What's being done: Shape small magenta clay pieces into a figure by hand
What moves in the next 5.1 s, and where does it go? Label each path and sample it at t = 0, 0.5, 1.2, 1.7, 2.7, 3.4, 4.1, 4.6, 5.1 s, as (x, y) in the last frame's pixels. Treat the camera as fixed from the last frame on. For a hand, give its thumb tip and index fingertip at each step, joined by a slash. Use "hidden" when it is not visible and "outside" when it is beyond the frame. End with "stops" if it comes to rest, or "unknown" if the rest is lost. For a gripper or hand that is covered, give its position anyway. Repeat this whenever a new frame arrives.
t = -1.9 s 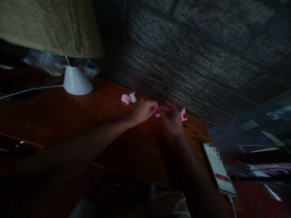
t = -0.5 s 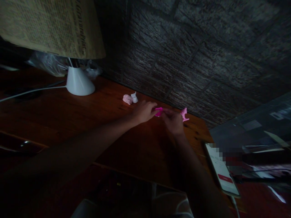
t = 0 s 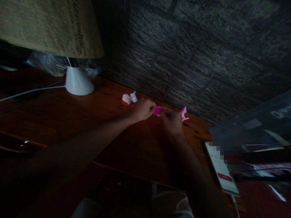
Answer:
magenta clay piece: (157, 110) (156, 111) (156, 110) (160, 109) (163, 108) (159, 110) (159, 112) (158, 110) (159, 107)
left hand: (157, 108)/(154, 114) (156, 109)/(155, 114) (156, 108)/(159, 111) (161, 111)/(163, 111) (161, 107)/(162, 107) (158, 110)/(163, 109) (158, 110)/(161, 115) (157, 109)/(158, 113) (159, 106)/(159, 109)
right hand: (160, 111)/(156, 108) (159, 112)/(155, 110) (156, 110)/(154, 110) (164, 108)/(160, 107) (167, 107)/(164, 106) (161, 112)/(156, 108) (163, 111)/(157, 110) (160, 109)/(159, 105) (158, 109)/(155, 107)

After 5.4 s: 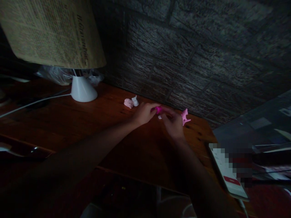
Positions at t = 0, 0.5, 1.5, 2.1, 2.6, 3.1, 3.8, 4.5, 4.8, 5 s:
magenta clay piece: (159, 110) (161, 105) (166, 104) (167, 104) (167, 103) (167, 104) (167, 107) stops
left hand: (156, 109)/(163, 107) (158, 106)/(164, 103) (167, 104)/(161, 107) (168, 105)/(160, 109) (169, 104)/(161, 108) (168, 106)/(165, 107) (169, 106)/(163, 111) stops
right hand: (162, 112)/(159, 108) (165, 107)/(160, 107) (170, 106)/(167, 102) (173, 105)/(166, 103) (170, 107)/(167, 101) (167, 106)/(165, 102) (171, 105)/(166, 108) (168, 107)/(163, 108) (167, 107)/(162, 107) (166, 107)/(161, 111)

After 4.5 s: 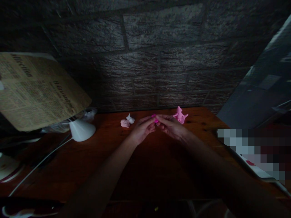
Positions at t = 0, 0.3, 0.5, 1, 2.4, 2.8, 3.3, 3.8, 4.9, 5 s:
left hand: (157, 118)/(157, 120) (157, 117)/(157, 119) (157, 117)/(157, 121) (159, 117)/(158, 119) (160, 119)/(158, 117) (158, 117)/(157, 117) (154, 116)/(152, 118) (154, 116)/(152, 120) (142, 109)/(154, 118) (143, 109)/(155, 118)
right hand: (156, 116)/(154, 118) (155, 117)/(153, 118) (154, 118)/(153, 121) (159, 113)/(158, 117) (158, 113)/(157, 118) (156, 114)/(156, 118) (155, 119)/(152, 114) (154, 118)/(152, 117) (156, 119)/(154, 110) (156, 120)/(155, 109)

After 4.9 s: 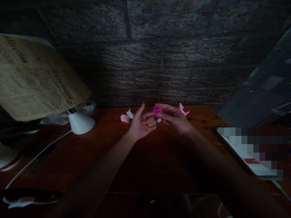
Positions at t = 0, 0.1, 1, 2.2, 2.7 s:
magenta clay piece: (157, 111) (158, 112) (160, 113) (160, 119) (160, 113)
left hand: (143, 104)/(155, 114) (143, 104)/(156, 114) (142, 104)/(158, 115) (152, 105)/(162, 121) (144, 104)/(160, 117)
right hand: (157, 114)/(155, 106) (157, 115)/(156, 104) (157, 119)/(156, 112) stops

